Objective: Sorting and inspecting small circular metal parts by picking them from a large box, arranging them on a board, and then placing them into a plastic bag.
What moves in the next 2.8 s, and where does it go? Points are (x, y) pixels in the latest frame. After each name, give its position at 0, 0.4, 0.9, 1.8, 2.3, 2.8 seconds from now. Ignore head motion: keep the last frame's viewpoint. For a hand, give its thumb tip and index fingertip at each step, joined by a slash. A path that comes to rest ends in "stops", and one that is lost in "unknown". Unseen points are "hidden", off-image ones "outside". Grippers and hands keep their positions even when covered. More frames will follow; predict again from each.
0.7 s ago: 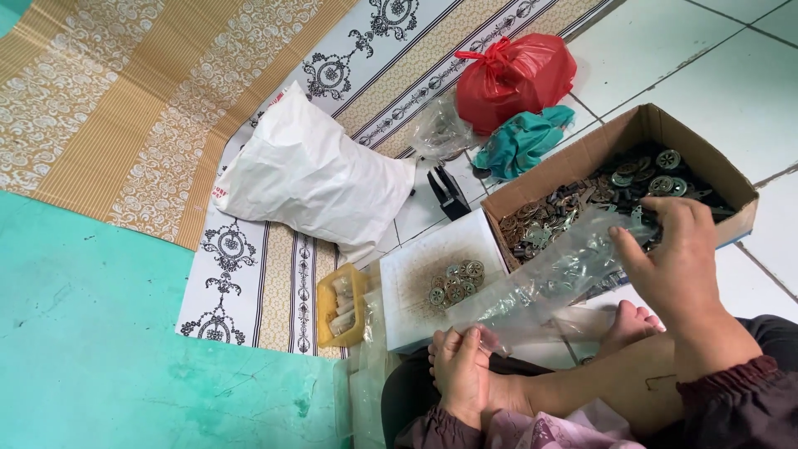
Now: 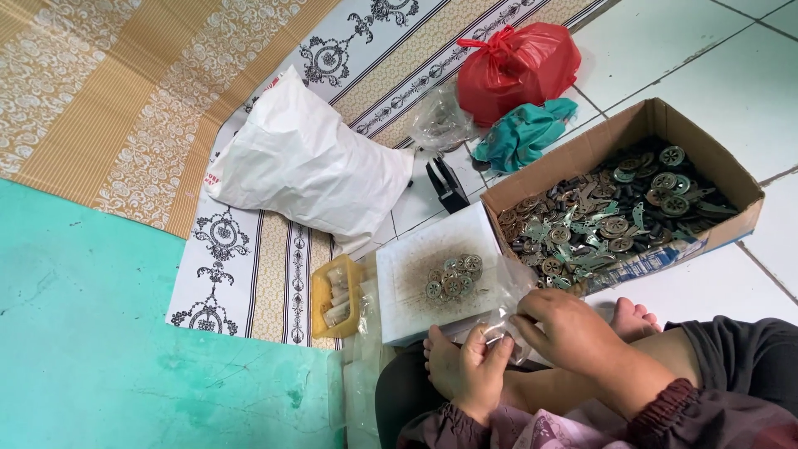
long clear plastic sleeve: (511, 306) (538, 309) (504, 316) (443, 345) stops
small clear plastic bag: hidden hidden (507, 314) (377, 297) (386, 303) (361, 267)
left hand: (509, 344)/(507, 332) (508, 338)/(504, 334) (503, 341)/(494, 326) (384, 305)/(378, 299) (383, 300)/(382, 293) (362, 264)/(358, 257)
right hand: (520, 322)/(527, 322) (527, 328)/(528, 310) (515, 315)/(511, 308) (480, 260)/(469, 257) (426, 268)/(411, 265) (500, 258)/(499, 240)

